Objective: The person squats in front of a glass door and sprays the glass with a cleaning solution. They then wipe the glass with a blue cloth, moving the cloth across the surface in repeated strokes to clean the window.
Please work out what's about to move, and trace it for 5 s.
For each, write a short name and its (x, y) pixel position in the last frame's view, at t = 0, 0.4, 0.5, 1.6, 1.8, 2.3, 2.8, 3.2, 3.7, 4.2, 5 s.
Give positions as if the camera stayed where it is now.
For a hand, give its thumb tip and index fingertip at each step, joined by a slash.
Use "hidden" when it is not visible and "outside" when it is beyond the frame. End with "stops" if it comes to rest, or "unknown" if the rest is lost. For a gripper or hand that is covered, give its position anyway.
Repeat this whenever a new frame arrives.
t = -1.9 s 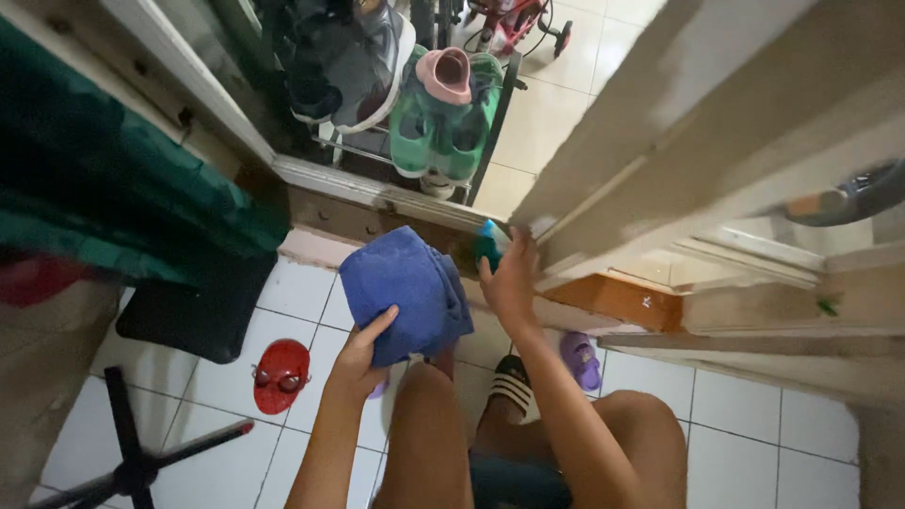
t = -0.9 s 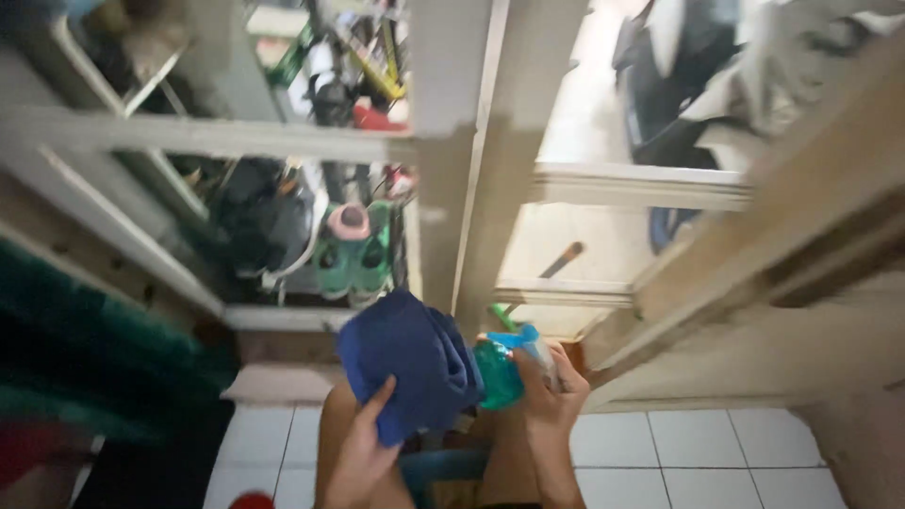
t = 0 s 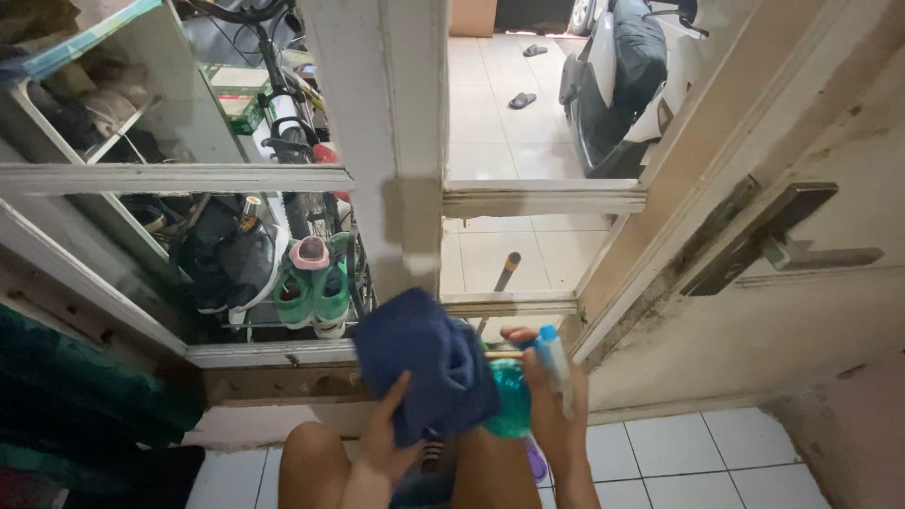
blue cloth: (424, 362) (388, 342) (389, 345) (548, 356) (605, 344) (683, 325) (663, 315) (649, 319) (582, 313) (537, 285) (542, 294)
teal spray bottle: (520, 387) (511, 337) (517, 335) (678, 361) (752, 344) (784, 289) (760, 288) (771, 294) stops
left hand: (418, 452)/(410, 375) (377, 359)/(371, 337) (377, 358)/(370, 337) (551, 369)/(528, 343) (630, 373)/(580, 343) (706, 337)/(645, 309) (675, 332)/(618, 315) (653, 332)/(611, 318) (587, 312)/(560, 300) (522, 279)/(506, 269) (516, 275)/(520, 230)
right hand: (529, 350)/(511, 341) (528, 284)/(505, 303) (540, 282)/(512, 306) (711, 315)/(703, 320) (810, 293)/(797, 305) (845, 248)/(834, 255) (812, 252)/(817, 250) (816, 291)/(885, 267) (653, 364)/(631, 342) (656, 327)/(570, 271) (577, 292)/(543, 278)

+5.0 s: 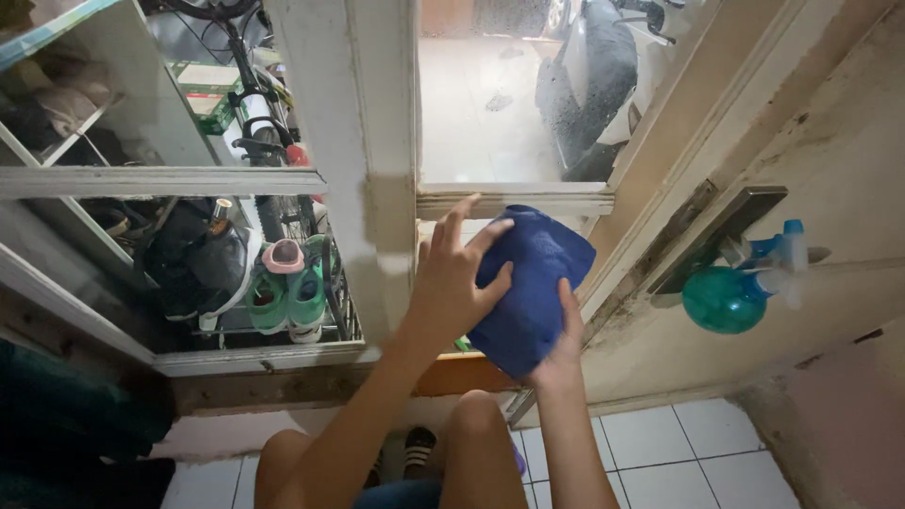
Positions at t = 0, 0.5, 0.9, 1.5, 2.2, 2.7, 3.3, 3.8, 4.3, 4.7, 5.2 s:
blue cloth: (530, 287) (560, 260) (609, 136) (529, 35) (566, 101) (507, 41) (497, 165) (507, 68) (498, 117) (495, 166) (510, 31)
left hand: (506, 266)/(510, 222) (547, 289)/(548, 237) (457, 148)/(392, 90) (434, 180)/(407, 136) (443, 192)/(412, 136) (442, 192)/(411, 134) (443, 194)/(407, 136) (433, 186)/(407, 137) (428, 186)/(409, 135) stops
right hand: (564, 284)/(531, 271) (559, 245)/(543, 246) (569, 153)/(647, 121) (466, 83)/outside (510, 120)/(556, 75) (415, 95)/(450, 19) (454, 229)/(449, 183) (441, 110)/(459, 26) (452, 174)/(440, 104) (448, 208)/(447, 168) (444, 69)/(452, 6)

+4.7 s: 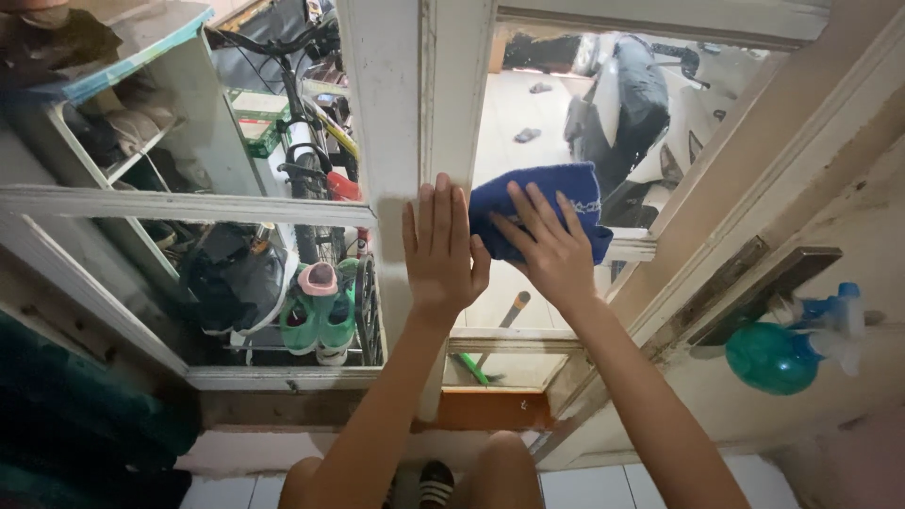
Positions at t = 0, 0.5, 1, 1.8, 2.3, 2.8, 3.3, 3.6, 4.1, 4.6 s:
blue cloth: (540, 216) (568, 95) (677, 99) (637, 228) (607, 107) (547, 164) (532, 243) (571, 243) (628, 242) (637, 135)
right hand: (490, 254)/(493, 216) (498, 126)/(514, 73) (624, 127)/(634, 92) (592, 236)/(609, 219) (536, 109)/(575, 72) (488, 203)/(494, 141) (482, 272)/(490, 241) (534, 278)/(543, 249) (589, 253)/(602, 234) (586, 155)/(601, 125)

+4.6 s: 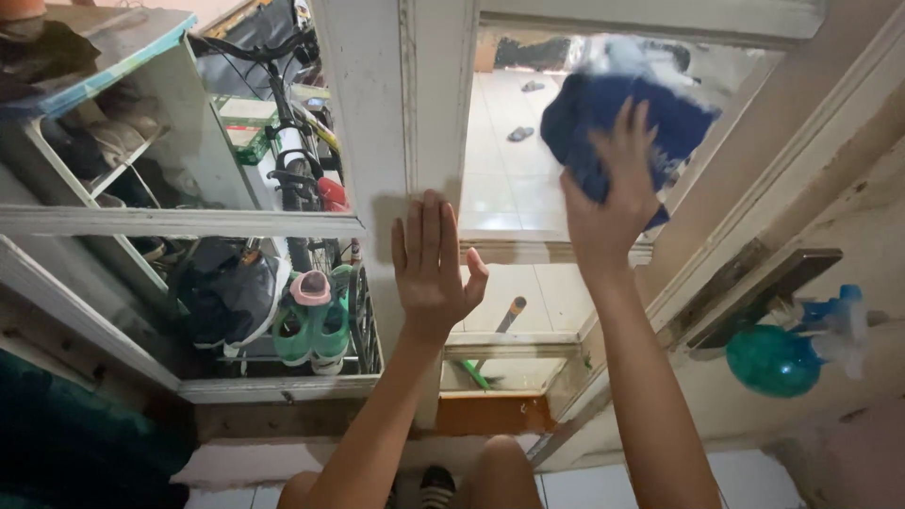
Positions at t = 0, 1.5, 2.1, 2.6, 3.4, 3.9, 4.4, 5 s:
blue cloth: (626, 139) (528, 198) (530, 203) (547, 128) (535, 188) (550, 121) (536, 184) (537, 162)
right hand: (575, 160)/(589, 130) (480, 240)/(474, 187) (472, 211)/(495, 158) (489, 129)/(528, 68) (495, 189)/(502, 138) (513, 124)/(481, 77) (466, 196)/(510, 139) (485, 165)/(493, 118)

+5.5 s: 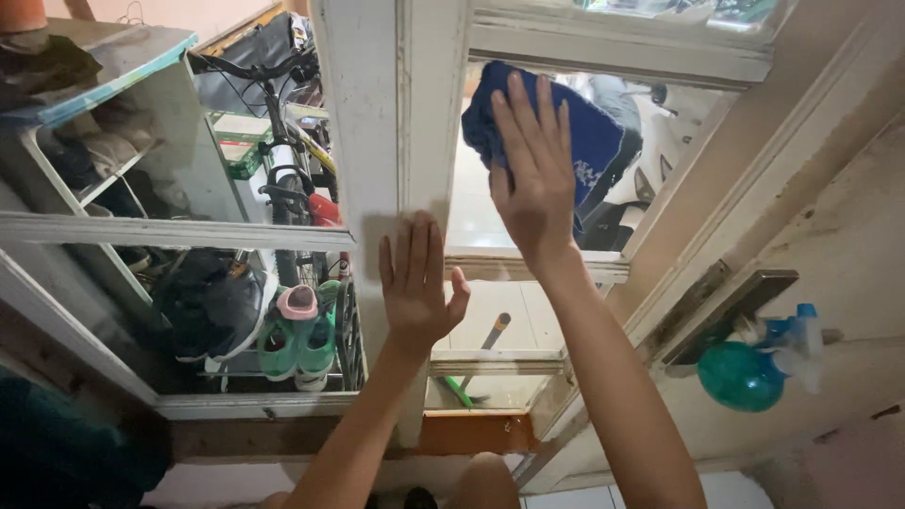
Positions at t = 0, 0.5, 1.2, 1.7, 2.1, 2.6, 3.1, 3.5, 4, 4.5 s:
blue cloth: (542, 139) (658, 160) (616, 246) (604, 162) (537, 195) (538, 208) (648, 178) (643, 189) (638, 191) (629, 223)
left hand: (452, 268)/(434, 228) (484, 218)/(463, 163) (478, 233)/(473, 178) (478, 235)/(466, 182) (479, 241)/(466, 184) (466, 236)/(466, 181) (467, 238)/(470, 186) (450, 235)/(468, 199) (446, 242)/(458, 203) (469, 201)/(460, 153)
right hand: (507, 147)/(499, 98) (656, 146)/(680, 103) (613, 235)/(633, 204) (593, 131)/(627, 95) (485, 202)/(487, 161) (499, 224)/(492, 179) (619, 171)/(665, 126) (607, 188)/(642, 151) (616, 204)/(635, 162) (596, 230)/(621, 194)

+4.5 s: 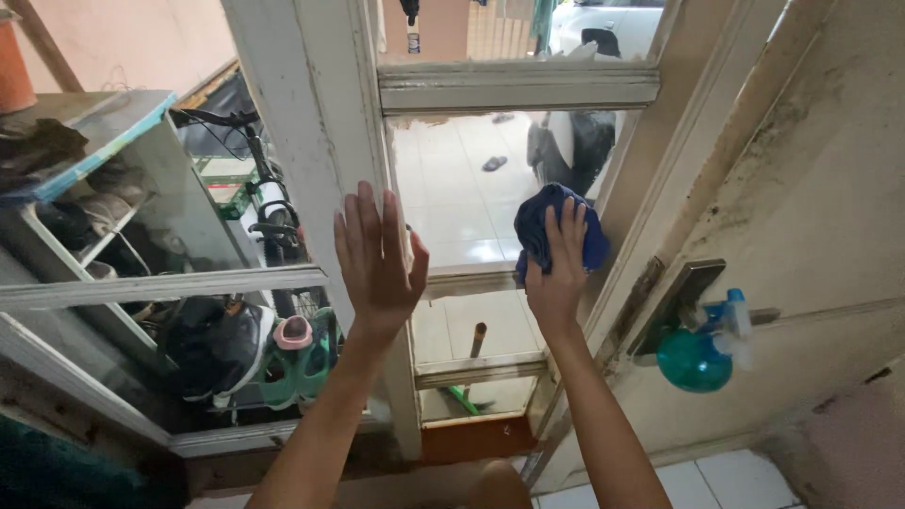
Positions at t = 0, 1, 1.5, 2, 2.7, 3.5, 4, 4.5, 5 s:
blue cloth: (560, 232) (564, 226) (549, 237) (507, 187) (551, 230) (456, 168) (459, 245) (454, 219) (448, 180)
left hand: (412, 229)/(393, 191) (414, 237)/(396, 198) (409, 236)/(391, 194) (409, 237)/(395, 193) (401, 240)/(392, 194) (402, 242)/(395, 198) (401, 251)/(396, 196) stops
right hand: (535, 240)/(548, 207) (573, 206)/(595, 184) (564, 215)/(577, 189) (477, 187)/(478, 147) (547, 223)/(578, 189) (421, 178)/(417, 132) (427, 277)/(419, 231) (424, 211)/(427, 185) (415, 180)/(419, 160)

